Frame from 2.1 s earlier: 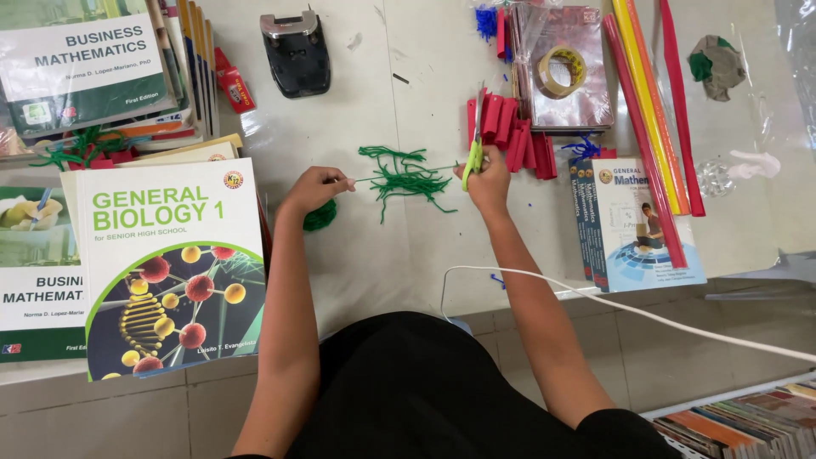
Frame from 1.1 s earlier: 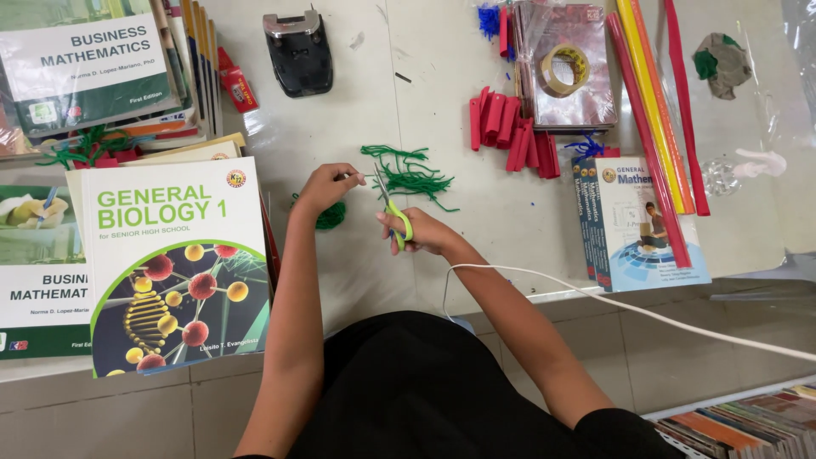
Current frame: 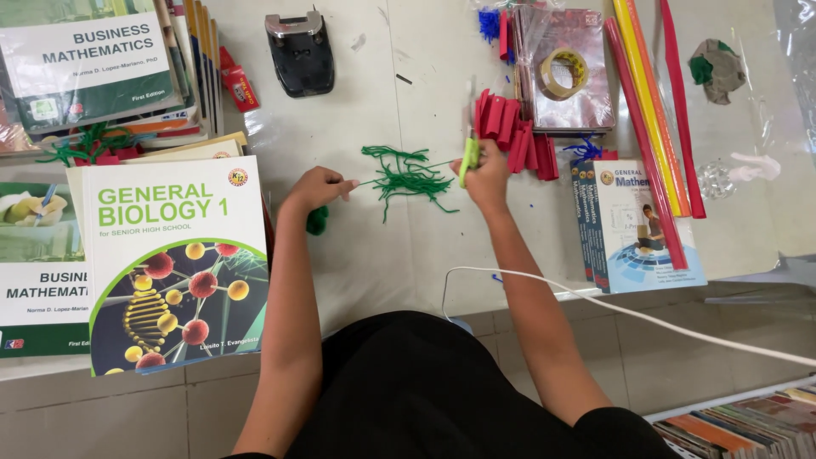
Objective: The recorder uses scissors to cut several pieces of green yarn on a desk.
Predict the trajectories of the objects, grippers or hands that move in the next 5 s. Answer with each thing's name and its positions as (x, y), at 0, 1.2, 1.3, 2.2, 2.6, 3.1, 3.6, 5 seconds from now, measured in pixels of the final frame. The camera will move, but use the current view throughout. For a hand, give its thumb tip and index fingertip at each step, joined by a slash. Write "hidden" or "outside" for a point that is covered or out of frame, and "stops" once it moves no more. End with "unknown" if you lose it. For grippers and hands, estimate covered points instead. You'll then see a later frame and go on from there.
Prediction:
green-handled scissors: (471, 139) (395, 207) (399, 206) (427, 154) (446, 162) (436, 191) (395, 209) (466, 137)
left hand: (357, 184)/(343, 199) (344, 176)/(343, 183) (343, 175)/(342, 182) (365, 187)/(367, 194) (365, 185)/(364, 187) (361, 178)/(362, 179) (363, 179)/(364, 178) (368, 184)/(369, 188)
right hand: (453, 163)/(470, 147) (383, 211)/(388, 240) (385, 214)/(394, 236) (412, 177)/(425, 158) (441, 180)/(455, 161) (432, 198)/(429, 210) (384, 214)/(389, 241) (438, 160)/(452, 148)

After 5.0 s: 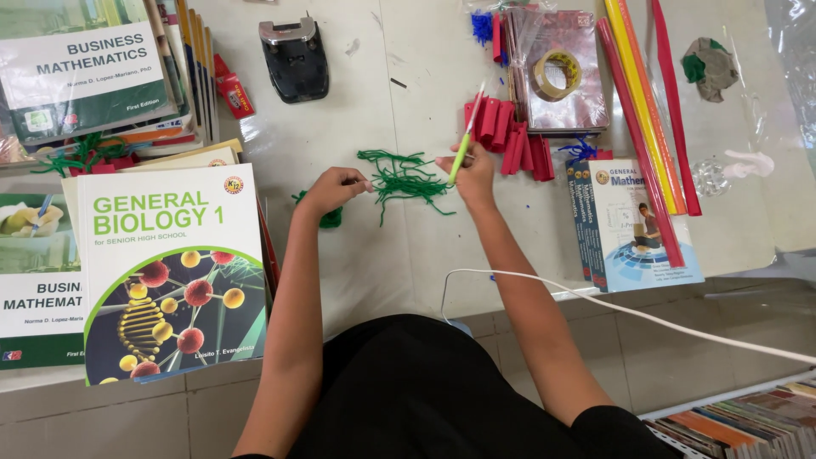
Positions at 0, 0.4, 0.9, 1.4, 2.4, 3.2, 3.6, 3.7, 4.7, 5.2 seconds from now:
green-handled scissors: (465, 138) (487, 150) (471, 160) (395, 209) (413, 153) (451, 159) (388, 225) (388, 219) (406, 156) (478, 129)
left hand: (368, 186)/(369, 191) (357, 181)/(352, 187) (358, 180)/(357, 182) (358, 179)/(359, 184) (368, 188)/(367, 196) (359, 188)/(357, 188) (356, 182)/(359, 183) (357, 181)/(359, 182) (369, 190)/(372, 194) (363, 183)/(362, 194)
right hand: (437, 161)/(452, 149) (464, 175)/(480, 164) (449, 172)/(460, 173) (384, 216)/(392, 239) (399, 173)/(414, 159) (433, 179)/(451, 168) (378, 230)/(390, 257) (376, 224)/(387, 251) (379, 180)/(393, 170) (440, 146)/(459, 139)

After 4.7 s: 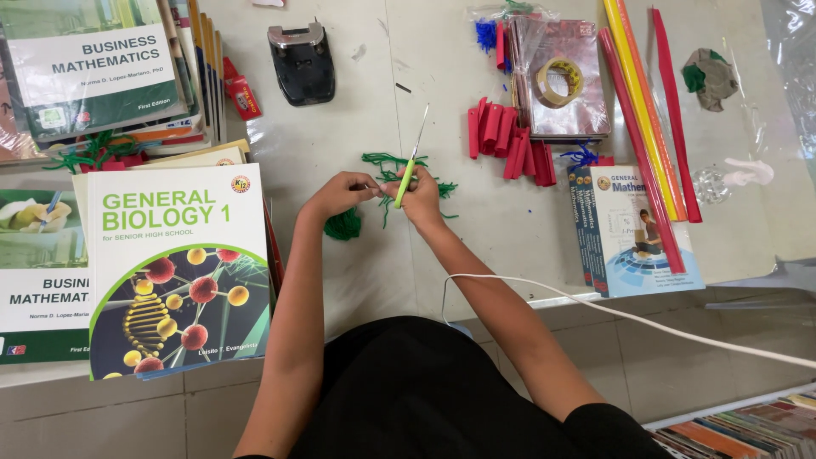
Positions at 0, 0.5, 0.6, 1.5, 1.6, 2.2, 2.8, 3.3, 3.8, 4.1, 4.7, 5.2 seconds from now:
green-handled scissors: (412, 161) (484, 136) (498, 136) (472, 167) (440, 189) (398, 207) (413, 150) (461, 128) (521, 121) (535, 122) (503, 128) (500, 129)
ball of green yarn: (340, 222) (340, 222) (340, 222) (340, 222) (340, 222) (340, 222) (341, 189) (348, 175) (365, 161) (372, 161) (354, 181) (337, 201)
left hand: (375, 193)/(378, 197) (369, 187)/(368, 198) (370, 184)/(364, 197) (359, 182)/(359, 183) (357, 180)/(360, 181) (359, 181)/(361, 183) (370, 187)/(368, 185) (366, 183)/(362, 182) (368, 182)/(368, 159) (352, 178)/(344, 161) (336, 165)/(325, 140) (408, 173)/(412, 184)
right hand: (385, 184)/(400, 174) (446, 152)/(465, 145) (460, 150)/(478, 144) (452, 179)/(451, 188) (438, 188)/(427, 214) (388, 214)/(396, 235) (380, 172)/(398, 163) (416, 144)/(439, 137) (469, 131)/(492, 128) (484, 123)/(506, 125) (455, 145)/(474, 140) (454, 147)/(474, 139)

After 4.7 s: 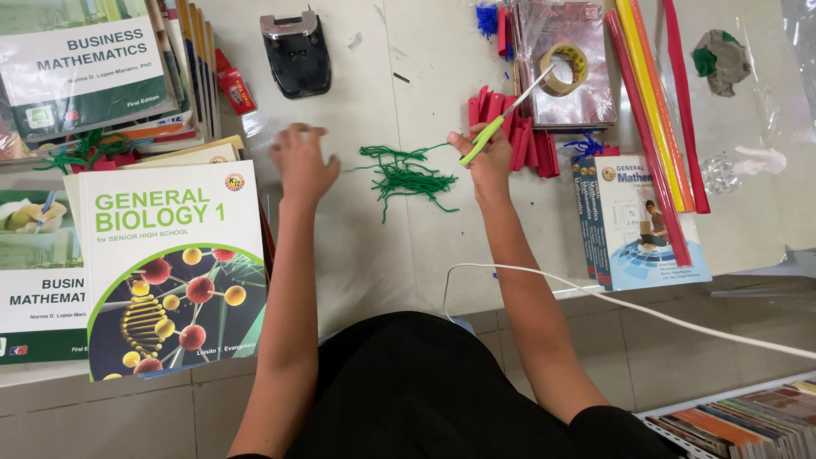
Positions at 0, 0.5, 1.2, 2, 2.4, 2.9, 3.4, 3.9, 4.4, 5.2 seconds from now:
green-handled scissors: (502, 117) (499, 118) (486, 151) (393, 211) (388, 212) (409, 175) (441, 149) (487, 151) (453, 175) (398, 200)
ball of green yarn: (345, 174) (320, 204) stops
left hand: (331, 159)/(320, 133) (405, 165)/(409, 177) (359, 177)/(354, 177) (358, 169)/(354, 170) (357, 168)/(353, 168) (361, 168)/(359, 169) (370, 175)/(370, 182) (350, 174)/(347, 179) stops
right hand: (452, 136)/(472, 130) (452, 137)/(472, 129) (454, 175)/(472, 170) (386, 212)/(389, 244) (380, 215)/(384, 245) (384, 194)/(389, 201) (409, 158)/(428, 151) (457, 176)/(474, 169) (437, 181)/(437, 184) (381, 213)/(390, 231)

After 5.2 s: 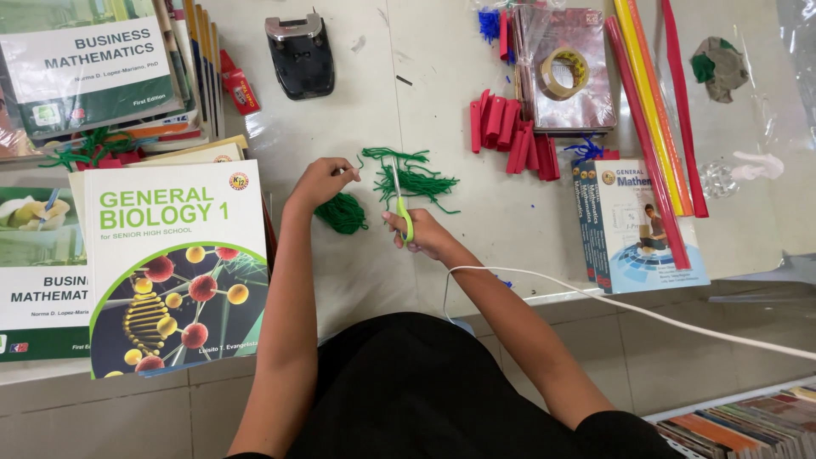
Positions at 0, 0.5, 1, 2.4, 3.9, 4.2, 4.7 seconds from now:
green-handled scissors: (400, 201) (419, 156) (437, 150) (387, 210) (486, 151) (480, 154) (388, 211)
left hand: (353, 174)/(355, 179) (373, 184)/(377, 186) (376, 185)/(380, 187) (361, 177)/(357, 177) (359, 178)/(353, 180) (362, 178)/(356, 178) (364, 176)/(359, 176)
right hand: (384, 214)/(392, 232) (387, 178)/(402, 169) (397, 172)/(413, 163) (379, 218)/(383, 243) (454, 173)/(474, 165) (449, 172)/(460, 172) (379, 212)/(379, 241)

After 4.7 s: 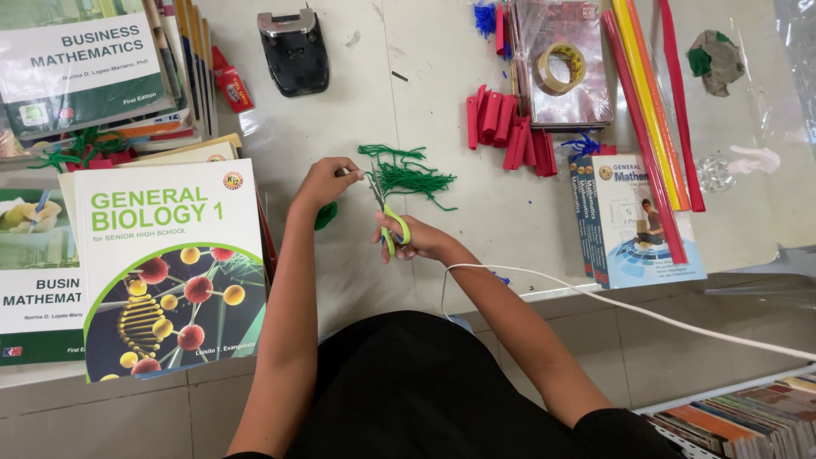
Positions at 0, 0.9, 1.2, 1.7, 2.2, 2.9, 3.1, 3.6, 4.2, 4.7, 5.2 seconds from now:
green-handled scissors: (386, 210) (434, 140) (506, 128) (480, 149) (393, 212) (416, 156) (413, 147) (486, 128) (496, 149) (385, 211) (406, 173)
ball of green yarn: (319, 210) (319, 210) (354, 222) (371, 233) (371, 233) (371, 233) (371, 233) (365, 241) (346, 228) stops
left hand: (362, 175)/(356, 175) (372, 183)/(367, 193) (358, 187)/(349, 198) (356, 166)/(355, 182) (357, 164)/(359, 180) (365, 173)/(368, 183) (373, 178)/(376, 189) (367, 210)/(361, 226) (355, 174)/(350, 177) (354, 171)/(354, 174) (359, 174)/(362, 177)
right hand: (377, 212)/(377, 241) (402, 163)/(420, 152) (468, 147)/(487, 139) (452, 172)/(475, 172) (391, 212)/(392, 246) (379, 182)/(390, 182) (383, 171)/(396, 163) (445, 149)/(463, 142) (461, 163)/(478, 163) (377, 211)/(382, 243) (378, 197)/(388, 197)

